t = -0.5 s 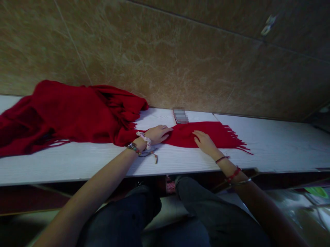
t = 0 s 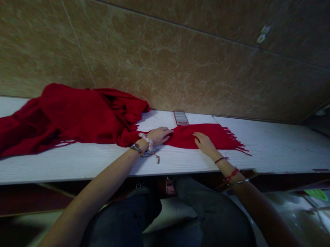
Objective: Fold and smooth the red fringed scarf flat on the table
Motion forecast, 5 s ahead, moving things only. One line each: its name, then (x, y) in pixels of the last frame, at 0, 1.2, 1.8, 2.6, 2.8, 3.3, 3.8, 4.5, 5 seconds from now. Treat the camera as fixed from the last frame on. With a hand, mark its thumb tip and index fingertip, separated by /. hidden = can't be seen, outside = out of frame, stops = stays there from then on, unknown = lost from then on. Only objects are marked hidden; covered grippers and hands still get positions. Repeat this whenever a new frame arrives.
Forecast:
left hand: (169, 137)/(173, 132) (169, 137)/(173, 133) (171, 144)/(176, 137) stops

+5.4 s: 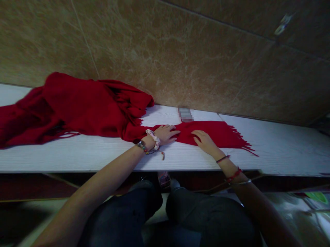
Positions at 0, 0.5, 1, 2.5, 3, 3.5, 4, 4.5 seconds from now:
right hand: (194, 137)/(190, 134) (192, 141)/(188, 133) (195, 142)/(188, 140) (197, 139)/(194, 137) (197, 140)/(193, 135) (195, 140)/(192, 137) (194, 139)/(191, 137) (200, 141)/(197, 141)

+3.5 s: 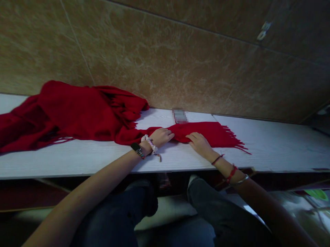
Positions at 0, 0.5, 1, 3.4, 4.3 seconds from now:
right hand: (189, 141)/(185, 138) (187, 140)/(185, 138) (193, 142)/(190, 142) (185, 143)/(182, 144) (186, 144)/(184, 146)

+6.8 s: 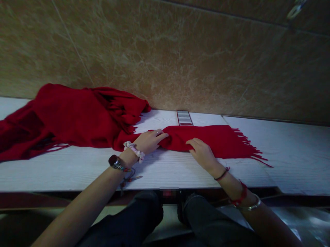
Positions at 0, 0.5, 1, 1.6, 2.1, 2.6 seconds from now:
left hand: (159, 142)/(168, 136) (166, 140)/(170, 139) (168, 141)/(170, 139) (166, 152)/(168, 152) stops
right hand: (192, 147)/(185, 144) (184, 144)/(181, 138) (186, 144)/(186, 144) (168, 132)/(166, 129) (168, 128)/(165, 129) (170, 125)/(169, 125)

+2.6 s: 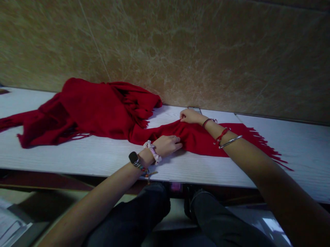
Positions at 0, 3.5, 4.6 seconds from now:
red fringed scarf: (187, 136) (181, 133) (181, 133)
left hand: (178, 147)/(179, 147) (159, 119)/(160, 119) (159, 121)/(161, 122)
right hand: (182, 120)/(180, 120) (194, 149)/(181, 141) (190, 144)/(187, 147)

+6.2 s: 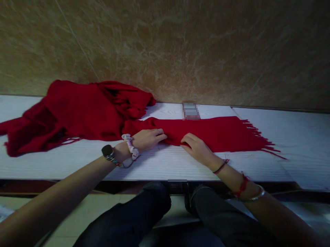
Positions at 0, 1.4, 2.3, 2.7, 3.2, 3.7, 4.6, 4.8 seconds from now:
red fringed scarf: (176, 132) (177, 134) (181, 133) (185, 135) (186, 135) (189, 135) stops
left hand: (160, 141)/(165, 139) (150, 151)/(167, 144) unknown
right hand: (182, 145)/(179, 144) (186, 151)/(177, 150) (186, 154)/(177, 151) (193, 143)/(188, 134) (190, 145)/(187, 134) (197, 139)/(195, 129) (218, 125)/(215, 119) (231, 123)/(231, 118)

